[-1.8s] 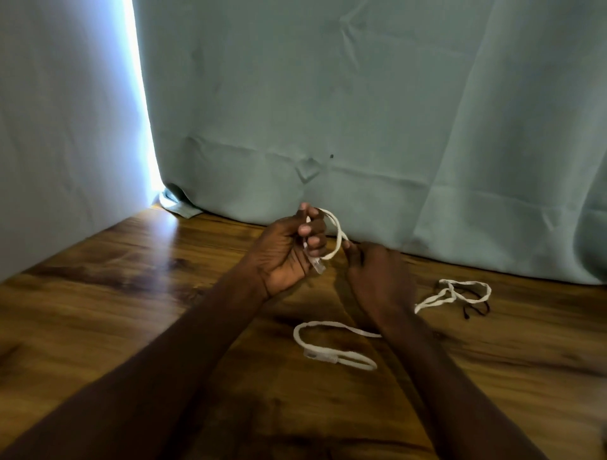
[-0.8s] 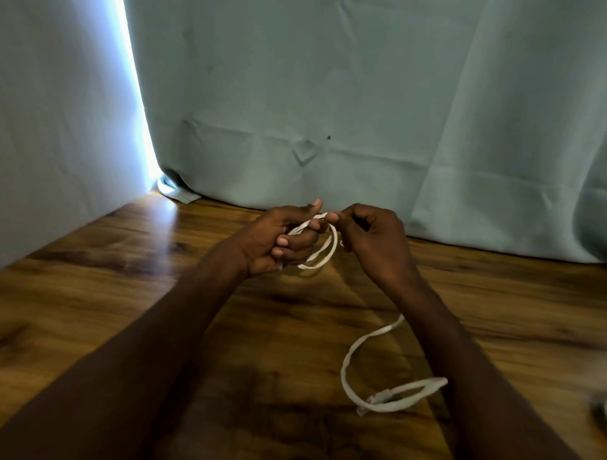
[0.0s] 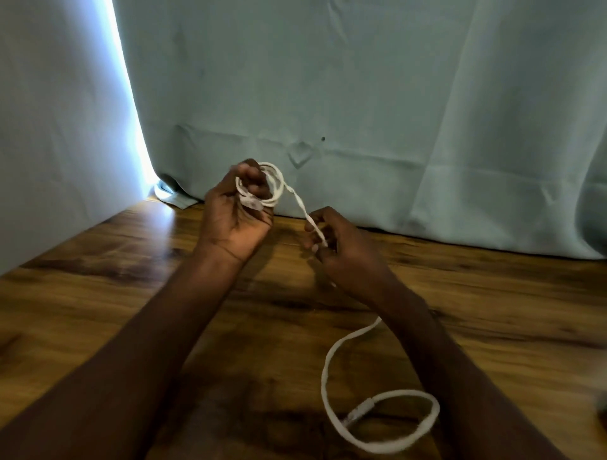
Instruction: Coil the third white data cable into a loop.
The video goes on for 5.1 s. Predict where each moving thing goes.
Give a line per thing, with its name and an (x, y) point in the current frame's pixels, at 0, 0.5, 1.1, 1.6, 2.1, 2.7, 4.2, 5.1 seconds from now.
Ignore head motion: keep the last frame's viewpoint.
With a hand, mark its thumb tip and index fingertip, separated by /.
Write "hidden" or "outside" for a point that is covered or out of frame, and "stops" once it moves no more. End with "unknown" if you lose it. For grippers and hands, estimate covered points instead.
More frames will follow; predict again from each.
white data cable: (285, 192) (304, 240) (316, 238) (329, 229) (339, 217) (365, 142) (328, 238) (315, 258)
left hand: (249, 171)/(249, 169) (258, 166)/(273, 191) (303, 191)/(298, 217) (305, 196)/(299, 226) (322, 208)/(320, 218) (307, 199)/(305, 209) (299, 213)/(313, 227) (286, 225)/(305, 209)
right hand: (316, 246)/(306, 226) (314, 253)/(296, 226) (316, 239)/(301, 223) (363, 197)/(351, 202) (349, 224)/(345, 244) (391, 177)/(376, 174) (335, 223)/(327, 223) (333, 248)/(328, 251)

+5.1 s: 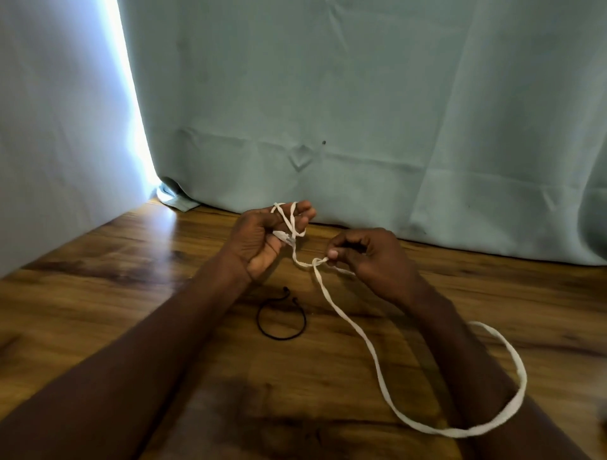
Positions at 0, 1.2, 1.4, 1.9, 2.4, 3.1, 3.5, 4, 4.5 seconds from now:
white data cable: (313, 261) (318, 241) (319, 241) (316, 249) (345, 236) (328, 238) (320, 232) (324, 242) (328, 256)
left hand: (285, 228)/(303, 212) (286, 220)/(299, 223) (282, 224)/(300, 225) (301, 225)/(313, 232) (317, 224)/(325, 224) (313, 211)/(323, 224) (309, 209)/(324, 215) (326, 220)/(334, 235) (338, 230)/(337, 259)
right hand: (331, 251)/(327, 254) (312, 263)/(308, 250) (343, 239)/(322, 216) (324, 234)/(317, 234) (367, 223)/(357, 217) (396, 224)/(371, 216) (321, 230)/(329, 205) (326, 235)/(329, 215) (351, 217)/(340, 222)

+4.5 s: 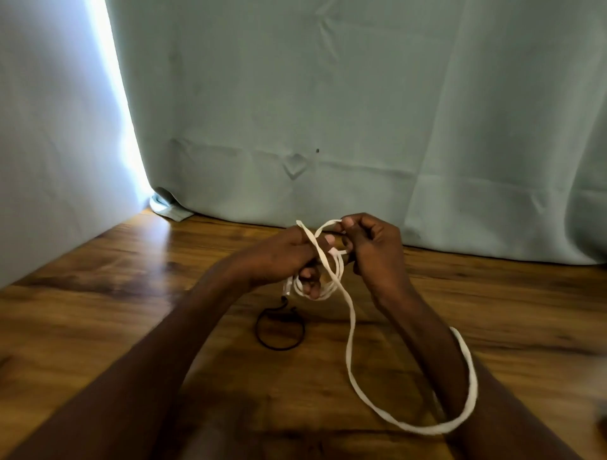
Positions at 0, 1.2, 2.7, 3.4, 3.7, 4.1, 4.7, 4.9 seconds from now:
white data cable: (324, 264) (322, 247) (299, 261) (322, 250) (312, 241) (315, 261) (321, 262) (311, 264)
left hand: (334, 238)/(334, 268) (308, 217)/(299, 237) (294, 211)/(295, 223) (318, 211)/(311, 241) (305, 200)/(302, 240) (322, 221)/(321, 253) (319, 230)/(315, 247) (315, 229)/(308, 249)
right hand: (346, 224)/(335, 229) (408, 219)/(377, 216) (299, 284)/(314, 302) (342, 220)/(322, 232) (313, 228)/(302, 236) (328, 256)/(315, 253) (324, 246)/(315, 261) (328, 238)/(319, 250)

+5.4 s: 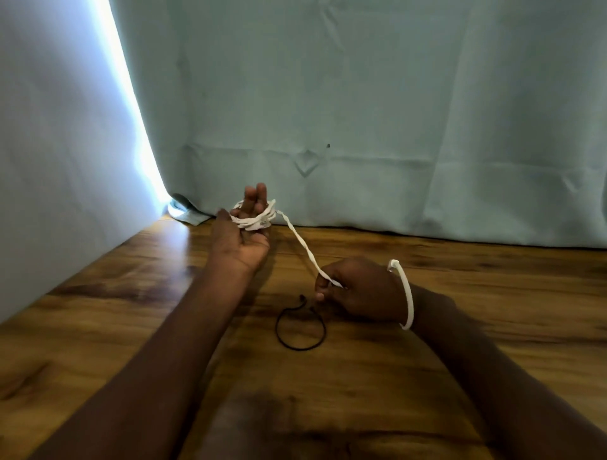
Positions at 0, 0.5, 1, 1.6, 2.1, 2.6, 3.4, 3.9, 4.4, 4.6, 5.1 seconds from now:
white data cable: (264, 218) (334, 242) (337, 263) (288, 224) (345, 271) (344, 265) (358, 246) (343, 253) (352, 257) (334, 252) (321, 238)
left hand: (226, 203)/(253, 192) (328, 206)/(329, 232) (339, 210)/(348, 247) (269, 204)/(267, 222) (347, 228)/(361, 244) (343, 218)/(349, 242) (352, 217)/(360, 237) (334, 218)/(316, 231) (348, 223)/(343, 241) (330, 219)/(316, 229) (308, 204)/(291, 220)
right hand: (318, 292)/(320, 300) (325, 256)/(341, 288) (362, 214)/(337, 211) (326, 256)/(334, 277) (381, 186)/(377, 209) (340, 222)/(338, 213) (380, 210)/(363, 225) (355, 223)/(329, 233) (378, 208)/(343, 246) (354, 218)/(346, 233) (371, 210)/(362, 219)

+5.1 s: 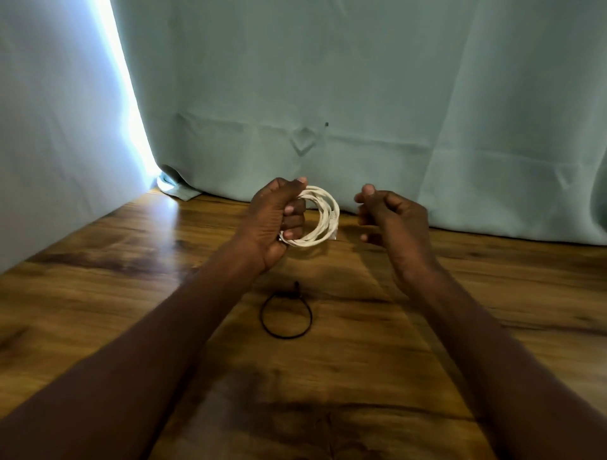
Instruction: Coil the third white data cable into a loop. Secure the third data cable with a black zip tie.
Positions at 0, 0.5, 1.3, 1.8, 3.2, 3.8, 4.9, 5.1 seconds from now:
white data cable: (314, 217) (324, 234) (335, 229) (312, 227) (314, 230) (316, 232) (335, 225) (340, 228)
black zip tie: (285, 315) (285, 315) (285, 315) (285, 315) (325, 240) (350, 269) (313, 260) (320, 257)
left hand: (303, 181)/(285, 197) (317, 190)/(310, 208) (336, 195)/(357, 212) (304, 202)/(294, 203) (307, 205)/(298, 207) (307, 203)/(297, 209) (325, 204)/(329, 210) (336, 209)/(337, 219)
right hand: (367, 191)/(357, 201) (338, 213)/(341, 220) (359, 209)/(352, 212) (333, 212)/(346, 200) (324, 233)/(329, 231) (339, 226)/(338, 231) (334, 226)/(335, 233) (344, 236)/(344, 237)

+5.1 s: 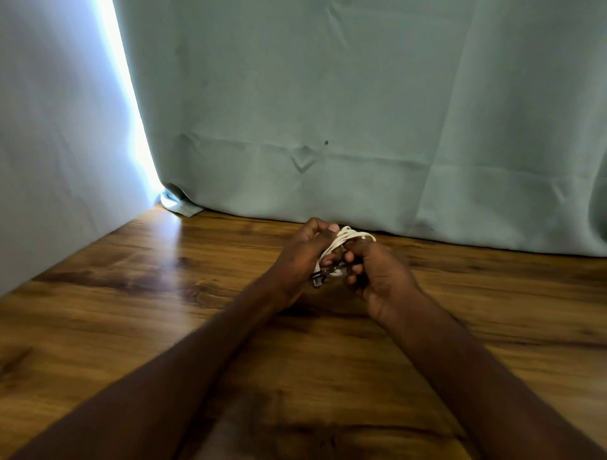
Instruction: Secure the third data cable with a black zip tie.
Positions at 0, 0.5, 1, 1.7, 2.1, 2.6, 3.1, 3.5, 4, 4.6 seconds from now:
white data cable: (341, 245) (309, 247) (299, 244) (315, 255) (326, 257) (323, 254) (320, 256) (325, 273) (327, 244) (339, 241)
black zip tie: (322, 274) (326, 241) (316, 244) (333, 234) (338, 228) (349, 224) (309, 234) (311, 235) (353, 244) hidden
left hand: (337, 226)/(338, 235) (286, 212)/(288, 220) (277, 207)/(278, 215) (307, 216)/(306, 221) (323, 213)/(330, 230) (316, 216)/(317, 228) (309, 216)/(314, 231) (323, 225)/(315, 232) (312, 202)/(311, 221) (330, 201)/(314, 239)
right hand: (345, 252)/(346, 254) (337, 240)/(329, 230) (334, 235)/(317, 247) (327, 245)/(326, 248) (333, 243)/(334, 243) (345, 229)/(337, 226) (331, 234)/(331, 219) (320, 246)/(319, 240) (321, 248)/(326, 254) (334, 247)/(325, 243)

